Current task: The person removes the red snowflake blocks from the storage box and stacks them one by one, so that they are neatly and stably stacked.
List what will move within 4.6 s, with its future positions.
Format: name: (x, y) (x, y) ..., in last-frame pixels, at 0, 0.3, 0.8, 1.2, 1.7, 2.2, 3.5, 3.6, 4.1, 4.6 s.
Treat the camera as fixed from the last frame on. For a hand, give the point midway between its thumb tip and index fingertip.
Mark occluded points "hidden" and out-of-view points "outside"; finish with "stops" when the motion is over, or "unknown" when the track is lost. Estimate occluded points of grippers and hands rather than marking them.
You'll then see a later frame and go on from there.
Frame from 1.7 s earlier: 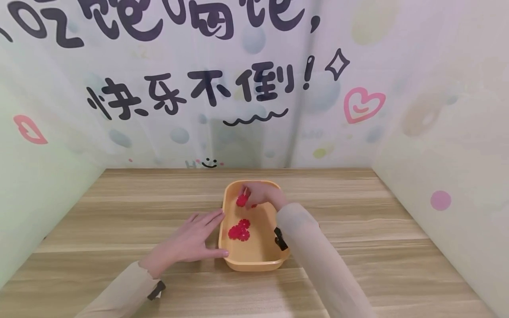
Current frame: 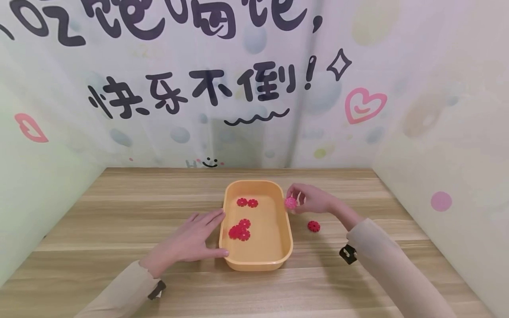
red snowflake block: (291, 203) (302, 208) (314, 220) (316, 223) (315, 224) stops
right hand: (289, 205) (302, 211) (313, 222) (313, 226) (313, 228) (313, 228) (312, 227) (313, 226) (298, 189) (257, 172)

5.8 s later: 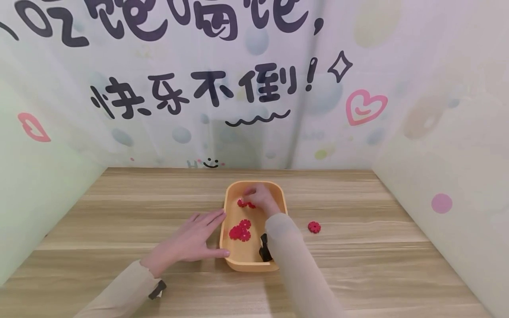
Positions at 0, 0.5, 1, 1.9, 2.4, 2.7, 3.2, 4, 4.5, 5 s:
red snowflake block: (242, 203) (242, 203) (242, 204) (242, 205) (245, 191) (250, 190) (259, 193) (278, 209) (296, 209) (312, 220)
right hand: (242, 197) (242, 203) (240, 207) (240, 209) (243, 196) (248, 194) (257, 196) (275, 210) (293, 212) (309, 221)

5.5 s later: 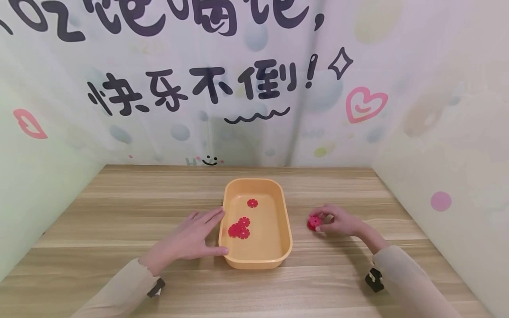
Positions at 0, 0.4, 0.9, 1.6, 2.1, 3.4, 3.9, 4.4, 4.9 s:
right hand: (312, 223) (311, 224) (311, 225) (311, 226) (308, 208) (243, 182) (246, 193) (249, 200) (250, 205)

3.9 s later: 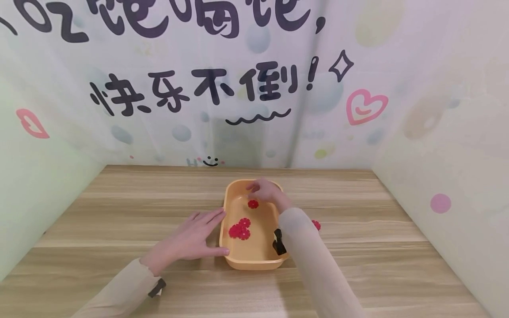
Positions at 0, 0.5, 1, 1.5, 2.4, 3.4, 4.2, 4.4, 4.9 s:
red snowflake block: (253, 204) (253, 204) (252, 203) (252, 204) (250, 206) (257, 192) (281, 201) (290, 206) (311, 215)
right hand: (247, 194) (250, 201) (250, 206) (250, 207) (249, 208) (255, 196) (279, 204) (287, 208) (307, 216)

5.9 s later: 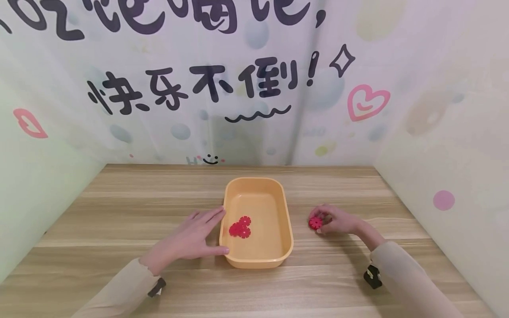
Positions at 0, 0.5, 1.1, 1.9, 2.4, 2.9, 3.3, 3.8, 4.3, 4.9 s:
right hand: (312, 225) (313, 225) (312, 225) (307, 203) (278, 182) (250, 182) (243, 198) (243, 216) (242, 222) (243, 221)

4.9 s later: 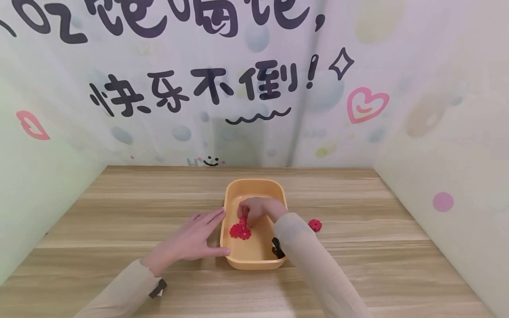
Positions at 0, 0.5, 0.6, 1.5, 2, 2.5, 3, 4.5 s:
red snowflake block: (243, 221) (245, 220) (245, 220) (247, 200) (259, 199) (266, 205) (285, 205) (316, 223)
right hand: (244, 222) (244, 222) (245, 221) (247, 203) (258, 201) (265, 207) (283, 207) (315, 225)

